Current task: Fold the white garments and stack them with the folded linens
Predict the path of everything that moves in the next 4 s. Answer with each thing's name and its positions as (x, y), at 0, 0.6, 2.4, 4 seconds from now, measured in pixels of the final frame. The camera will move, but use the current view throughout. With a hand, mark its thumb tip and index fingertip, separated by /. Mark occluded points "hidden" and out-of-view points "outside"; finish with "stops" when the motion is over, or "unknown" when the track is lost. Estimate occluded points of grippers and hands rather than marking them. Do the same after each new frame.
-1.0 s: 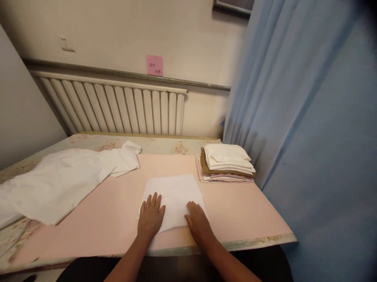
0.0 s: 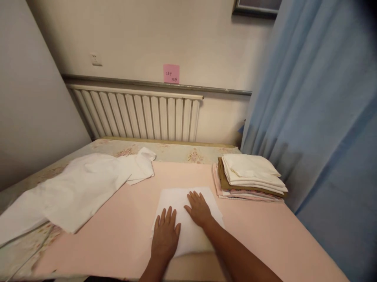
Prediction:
folded white garment: (187, 221) (186, 223) (208, 210) (259, 157)
left hand: (177, 224)/(176, 210) (176, 224)/(175, 211) (176, 200)/(175, 195) (231, 160)/(230, 159)
right hand: (186, 205)/(187, 195) (208, 214)/(209, 205) (216, 196)/(212, 191) (265, 151)/(265, 148)

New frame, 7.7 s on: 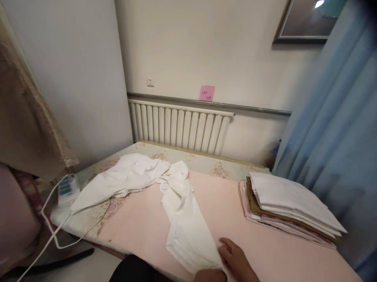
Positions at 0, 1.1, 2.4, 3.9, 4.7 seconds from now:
white shirt: (187, 221) (197, 217) (190, 197) stops
left hand: outside (180, 203)/(180, 201) (168, 191)/(168, 189) (176, 200)/(175, 203) (188, 209)/(188, 202)
right hand: (220, 248)/(218, 243) (236, 234)/(234, 226) (213, 187)/(216, 187) (200, 209)/(195, 205) (198, 209)/(194, 203)

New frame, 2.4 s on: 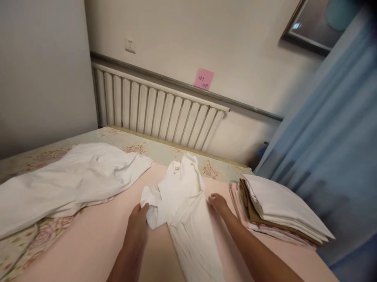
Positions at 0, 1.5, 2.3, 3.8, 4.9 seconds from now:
white shirt: (186, 213) (184, 213) (184, 210) (203, 231) (203, 237)
left hand: (151, 204)/(151, 200) (162, 215)/(159, 219) (178, 226)/(178, 216) (179, 230)/(178, 223) (174, 236)/(170, 231)
right hand: (209, 194)/(210, 193) (194, 225)/(188, 220) (193, 226)/(187, 218) (249, 252)/(240, 245) (248, 253)/(239, 245)

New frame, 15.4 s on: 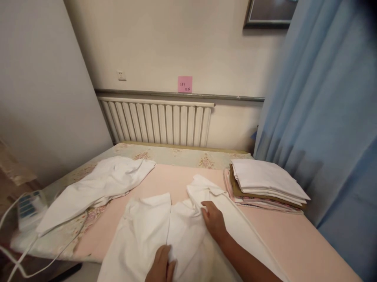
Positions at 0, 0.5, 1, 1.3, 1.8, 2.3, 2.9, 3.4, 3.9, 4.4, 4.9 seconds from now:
white shirt: (186, 239) (186, 249) (190, 259) (189, 259) (187, 261) (188, 265) (187, 265) (185, 263) (188, 265) (189, 264) (188, 261)
right hand: (205, 210)/(201, 204) (218, 233)/(209, 231) (238, 247)/(236, 250) (227, 244)/(230, 248) (228, 243)/(230, 245) (233, 232)/(236, 244) (229, 247)/(234, 254) (230, 246)/(237, 255) (231, 245)/(236, 253) (223, 221)/(222, 227) (221, 216)/(218, 212)

